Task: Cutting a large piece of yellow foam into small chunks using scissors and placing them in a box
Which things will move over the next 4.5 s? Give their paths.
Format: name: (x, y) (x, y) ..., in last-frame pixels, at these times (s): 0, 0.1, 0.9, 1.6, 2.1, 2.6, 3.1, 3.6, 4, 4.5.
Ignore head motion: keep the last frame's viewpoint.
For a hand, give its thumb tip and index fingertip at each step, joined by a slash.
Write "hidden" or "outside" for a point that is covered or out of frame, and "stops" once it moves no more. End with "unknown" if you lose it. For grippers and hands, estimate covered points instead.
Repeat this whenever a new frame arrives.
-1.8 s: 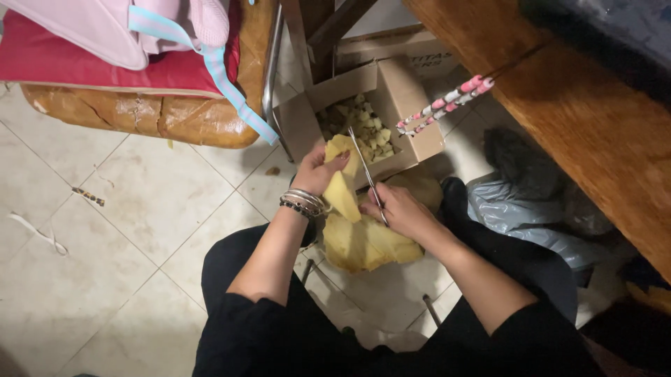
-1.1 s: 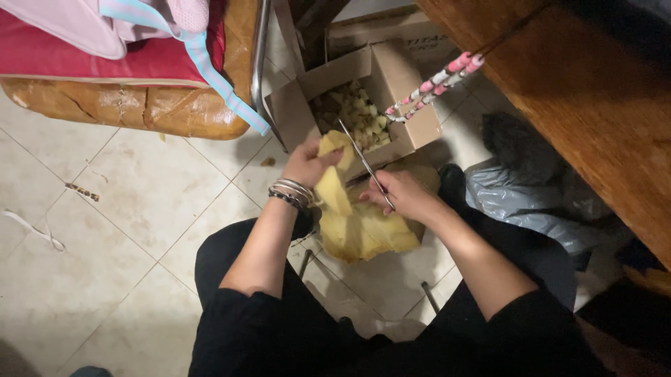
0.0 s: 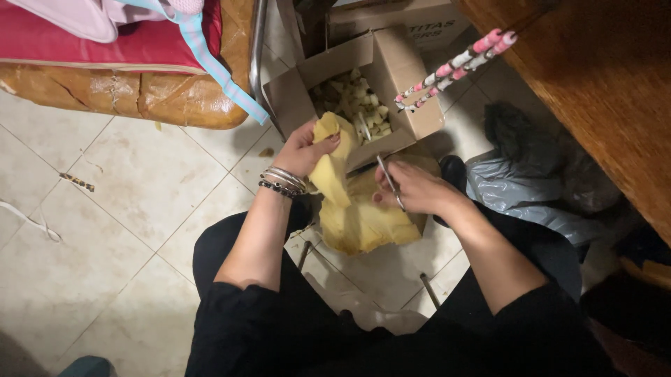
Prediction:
metal scissors: (389, 179) (380, 183) (371, 172) (370, 166) (373, 172) (374, 168) (379, 176) (369, 163) (381, 176) (371, 175)
smaller yellow foam sheet: (332, 157) (336, 159) (345, 172) (342, 169) (343, 175) (331, 166) (344, 184) (337, 150) (327, 175) (329, 180)
left hand: (339, 140)/(337, 133) (342, 142)/(341, 134) (357, 153)/(356, 144) (356, 151)/(353, 142) (359, 157)/(358, 146) (345, 142)/(342, 134) (367, 164)/(365, 153) (342, 148)/(341, 131) (343, 166)/(341, 152) (346, 164)/(341, 149)
right hand: (374, 208)/(381, 186) (366, 211)/(375, 188) (360, 204)/(373, 193) (359, 200)/(369, 192) (363, 209)/(372, 194) (365, 202)/(379, 201) (363, 207)/(385, 183) (360, 199)/(380, 190) (372, 212)/(388, 181) (368, 214)/(386, 196)

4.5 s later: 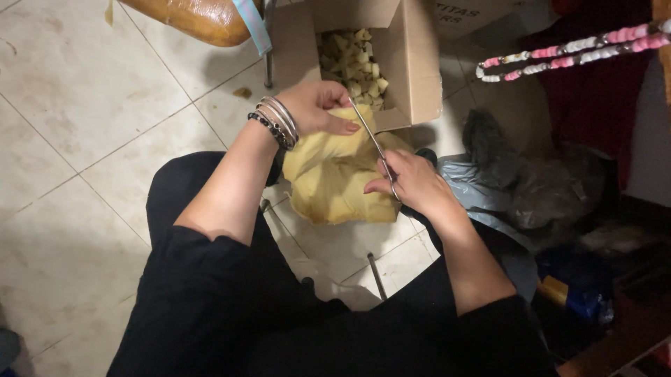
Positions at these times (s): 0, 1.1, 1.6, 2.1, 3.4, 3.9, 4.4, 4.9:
metal scissors: (377, 148) (384, 159) (376, 146) (419, 111) (437, 109) (451, 115) (400, 133) (389, 125)
smaller yellow foam sheet: (330, 141) (340, 134) (340, 123) (366, 98) (376, 86) (391, 110) (348, 93) (348, 101)
left hand: (355, 128)/(350, 111) (364, 146)/(354, 78) (351, 133)/(329, 49) (387, 105)/(343, 44) (379, 106)/(364, 42) (376, 96)/(349, 43) (344, 67)/(314, 43) (348, 77)/(324, 51)
right hand: (365, 188)/(386, 173) (365, 191)/(387, 158) (364, 182)/(388, 176) (387, 133)/(384, 117) (428, 102)/(407, 121) (419, 105)/(430, 125) (382, 154)/(384, 145) (373, 145)/(379, 154)

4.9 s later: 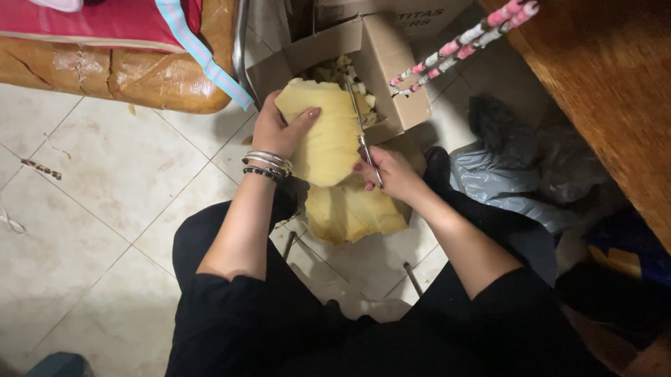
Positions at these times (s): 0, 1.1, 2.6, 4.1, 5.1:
metal scissors: (364, 141) (375, 164) (361, 147) (369, 151) (409, 118)
smaller yellow foam sheet: (322, 130) (322, 138) (324, 139) (336, 163) (350, 115)
left hand: (315, 110)/(290, 94) (317, 133)/(309, 97) (314, 131)/(310, 106) (336, 140)/(335, 130) (349, 126)/(304, 73)
right hand: (354, 163)/(363, 169) (366, 196)/(373, 177) (358, 185)/(373, 181) (362, 185)/(383, 169) (385, 128)/(391, 134)

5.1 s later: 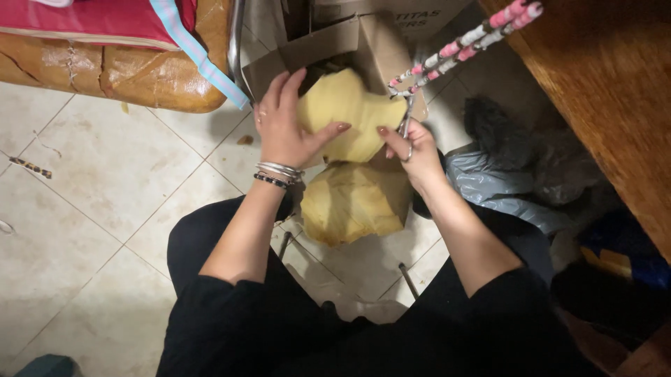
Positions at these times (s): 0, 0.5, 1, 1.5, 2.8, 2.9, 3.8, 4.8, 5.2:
metal scissors: (407, 119) (384, 112) (385, 145) (357, 148) (354, 156) (358, 153) (356, 152) (365, 154) (356, 146)
smaller yellow foam sheet: (347, 116) (353, 139) (317, 125) (322, 140) (311, 136) (308, 134) (316, 138) (338, 140) (326, 134)
left hand: (346, 127)/(302, 72) (372, 171)/(329, 87) (332, 132)/(313, 127) (338, 145)/(320, 137) (320, 147)/(305, 132) (311, 146)/(300, 129) (337, 145)/(324, 134) (360, 142)/(350, 134) (343, 129)/(328, 126)
right hand: (382, 129)/(388, 136) (351, 125)/(363, 141) (368, 164)/(371, 152) (351, 178)/(365, 174) (347, 185)/(364, 187) (354, 181)/(368, 183) (350, 184)/(365, 181) (345, 186)/(371, 165) (345, 183)/(364, 174)

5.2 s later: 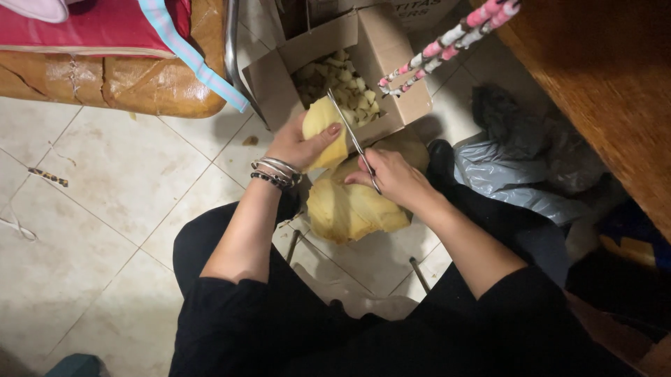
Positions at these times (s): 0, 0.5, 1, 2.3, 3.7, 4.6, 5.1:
metal scissors: (356, 145) (371, 141) (357, 148) (358, 149) (357, 149) (401, 105) (399, 100)
smaller yellow foam sheet: (325, 133) (317, 129) (323, 141) (325, 127) (323, 130) (353, 132) (357, 156)
left hand: (341, 128)/(328, 125) (335, 128)/(328, 122) (335, 139)/(332, 137) (336, 118)/(333, 122) (335, 126)/(328, 131) (380, 180)/(341, 84) (378, 178)/(368, 123)
right hand: (346, 182)/(365, 172) (362, 179)/(367, 166) (351, 188)/(368, 176) (347, 192)/(363, 178) (350, 176)/(358, 184) (377, 133)/(376, 133) (385, 134)/(391, 139)

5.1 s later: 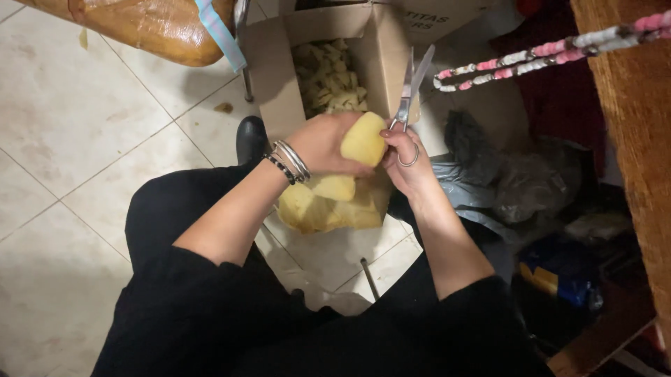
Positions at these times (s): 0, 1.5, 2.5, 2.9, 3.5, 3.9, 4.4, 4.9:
metal scissors: (406, 103) (367, 133) (352, 139) (359, 138) (353, 135) (376, 131) (360, 136) (350, 141)
smaller yellow foam sheet: (354, 149) (318, 118) (319, 113) (330, 118) (316, 118) (316, 110) (328, 133) (318, 126)
left hand: (375, 175)/(374, 118) (323, 125)/(313, 103) (329, 138)/(315, 76) (333, 142)/(340, 107) (317, 128)/(332, 89) (322, 104)/(323, 86) (345, 120)/(339, 123) (329, 115)/(324, 112)
right hand: (384, 133)/(388, 139) (357, 167)/(358, 165) (341, 168)/(349, 174) (349, 162)/(352, 172) (349, 161)/(348, 168) (362, 158)/(369, 157) (341, 172)/(365, 162) (336, 174)/(349, 176)

